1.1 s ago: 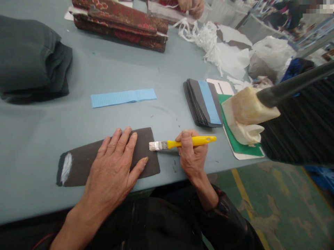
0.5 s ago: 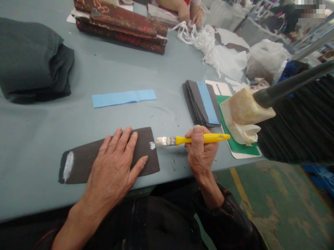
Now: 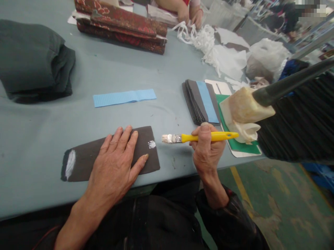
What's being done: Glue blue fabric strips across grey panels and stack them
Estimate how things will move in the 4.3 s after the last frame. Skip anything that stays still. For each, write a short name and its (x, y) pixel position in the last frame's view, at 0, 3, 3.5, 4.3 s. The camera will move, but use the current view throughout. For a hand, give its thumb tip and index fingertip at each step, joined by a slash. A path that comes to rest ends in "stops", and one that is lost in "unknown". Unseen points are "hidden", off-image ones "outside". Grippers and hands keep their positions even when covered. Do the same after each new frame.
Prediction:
yellow-handled glue brush: (198, 138) (192, 138) (190, 139) (185, 140)
right hand: (203, 123)/(193, 136) (200, 126)/(188, 134) (195, 126)/(191, 137) (188, 131)/(191, 138)

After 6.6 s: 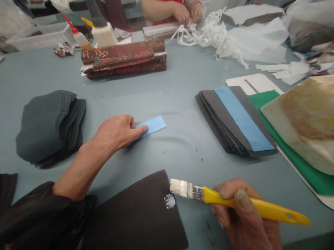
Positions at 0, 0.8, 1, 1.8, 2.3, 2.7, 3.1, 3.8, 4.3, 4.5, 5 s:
yellow-handled glue brush: (235, 201) (264, 207) hidden (176, 123) (172, 123) (171, 123) (173, 120) (174, 119) stops
blue fabric strip: (144, 129) (145, 128) (145, 127) (146, 128) (147, 127) (147, 126) (147, 126) (149, 126) (151, 124) (150, 125) (146, 128)
left hand: (148, 128)/(133, 134) (142, 130)/(136, 135) (147, 129)/(137, 132) (143, 128)/(138, 133) (143, 128)/(138, 134) (143, 128)/(138, 134) (142, 129)/(139, 134) (141, 130)/(144, 127) (146, 127)/(143, 131) (144, 128)/(142, 130) (142, 129)/(140, 132)
right hand: (239, 185)/(222, 199) (267, 189)/(239, 192) unknown

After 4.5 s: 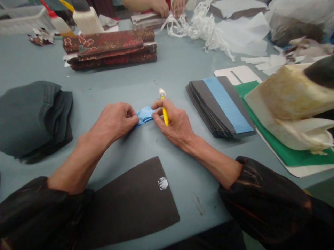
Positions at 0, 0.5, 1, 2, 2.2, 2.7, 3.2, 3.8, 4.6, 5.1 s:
yellow-handled glue brush: (164, 108) (165, 108) (157, 106) (149, 104) (148, 104) (148, 104) (147, 105) (148, 106) (146, 108) (146, 107)
blue fabric strip: (141, 116) (136, 118) (129, 119) (130, 118) (130, 118) (129, 118) (131, 117) (130, 119) (104, 124) (5, 143)
blue fabric strip: hidden hidden hidden hidden hidden hidden hidden hidden (127, 122) (119, 128)
left hand: (135, 119)/(134, 122) (133, 119)/(131, 123) (130, 116)/(124, 119) (131, 119)/(126, 119) (131, 118)/(126, 118) (130, 118)/(126, 118) (131, 118)/(127, 119) (129, 114)/(125, 119) (91, 121)/(89, 126) outside
right hand: (154, 115)/(152, 109) (153, 115)/(152, 109) (140, 118)/(145, 107) (136, 118)/(138, 106) (133, 121)/(138, 106) (131, 120)/(138, 105) (134, 120)/(137, 107) (138, 117)/(138, 108) (141, 119)/(138, 111) (141, 119)/(138, 111)

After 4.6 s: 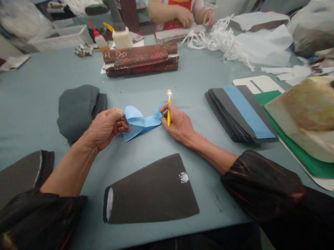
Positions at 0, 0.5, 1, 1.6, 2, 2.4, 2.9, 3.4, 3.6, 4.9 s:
yellow-handled glue brush: (169, 109) (168, 109) (170, 109) (173, 107) (174, 107) (173, 107) (181, 97) (178, 101) (174, 102) hidden
blue fabric strip: (136, 119) (77, 126) (75, 140) (139, 150) (154, 151) (152, 140) (145, 143) (139, 156) (134, 159) hidden
blue fabric strip: (151, 121) (144, 125) (145, 124) (149, 123) (148, 122) (147, 121) (153, 117) (151, 119) (150, 118) (153, 120)
left hand: (127, 116)/(125, 120) (56, 122)/(57, 124) (65, 147)/(61, 151) (136, 150)/(132, 152) (150, 149)/(150, 152) (148, 139)/(146, 141) (141, 140)/(138, 142) (137, 139)/(138, 141) (132, 139)/(133, 141) unknown
right hand: (164, 119)/(161, 111) (164, 119)/(161, 112) (163, 119)/(162, 112) (165, 115)/(165, 109) (166, 114)/(164, 109) (166, 115)/(163, 109) (172, 106)/(171, 100) (170, 108)/(168, 103) (173, 113)/(167, 108) unknown

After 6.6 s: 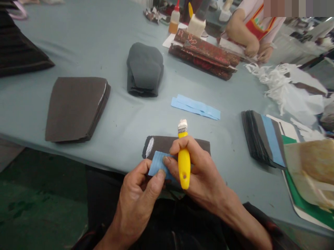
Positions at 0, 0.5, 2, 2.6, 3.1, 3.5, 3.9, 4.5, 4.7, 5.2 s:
yellow-handled glue brush: (184, 153) (174, 137) (168, 135) (168, 135) (168, 135) stops
blue fabric strip: (166, 169) (165, 155) (159, 150) (157, 150) stops
left hand: (166, 169)/(165, 181) (134, 167)/(138, 166) (141, 164)/(148, 152) (144, 163)/(148, 154) (145, 162)/(148, 154) (144, 163)/(149, 153) (144, 163)/(150, 154) (145, 163)/(149, 152) (146, 163)/(150, 153) (140, 155)/(137, 146)
right hand: (163, 160)/(172, 159) (160, 146)/(166, 143) (156, 146)/(161, 141) (157, 146)/(160, 141) (156, 146)/(160, 141) stops

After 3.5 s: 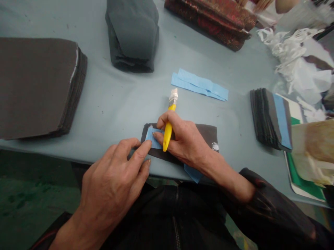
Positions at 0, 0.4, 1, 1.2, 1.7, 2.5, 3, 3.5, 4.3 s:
left hand: (143, 157)/(148, 144) (143, 157)/(148, 145) (144, 156)/(148, 143) (145, 157)/(148, 145) (137, 148)/(132, 137) (143, 134)/(140, 130) (144, 135)/(140, 130) (142, 136)/(141, 132) (148, 141)/(150, 133)
right hand: (155, 136)/(159, 131) (156, 136)/(160, 131) (156, 136)/(158, 131) (157, 136)/(158, 130) (157, 136)/(157, 128) (156, 136)/(157, 127) (156, 133)/(156, 125) (152, 129)/(154, 121) (162, 129)/(157, 124)

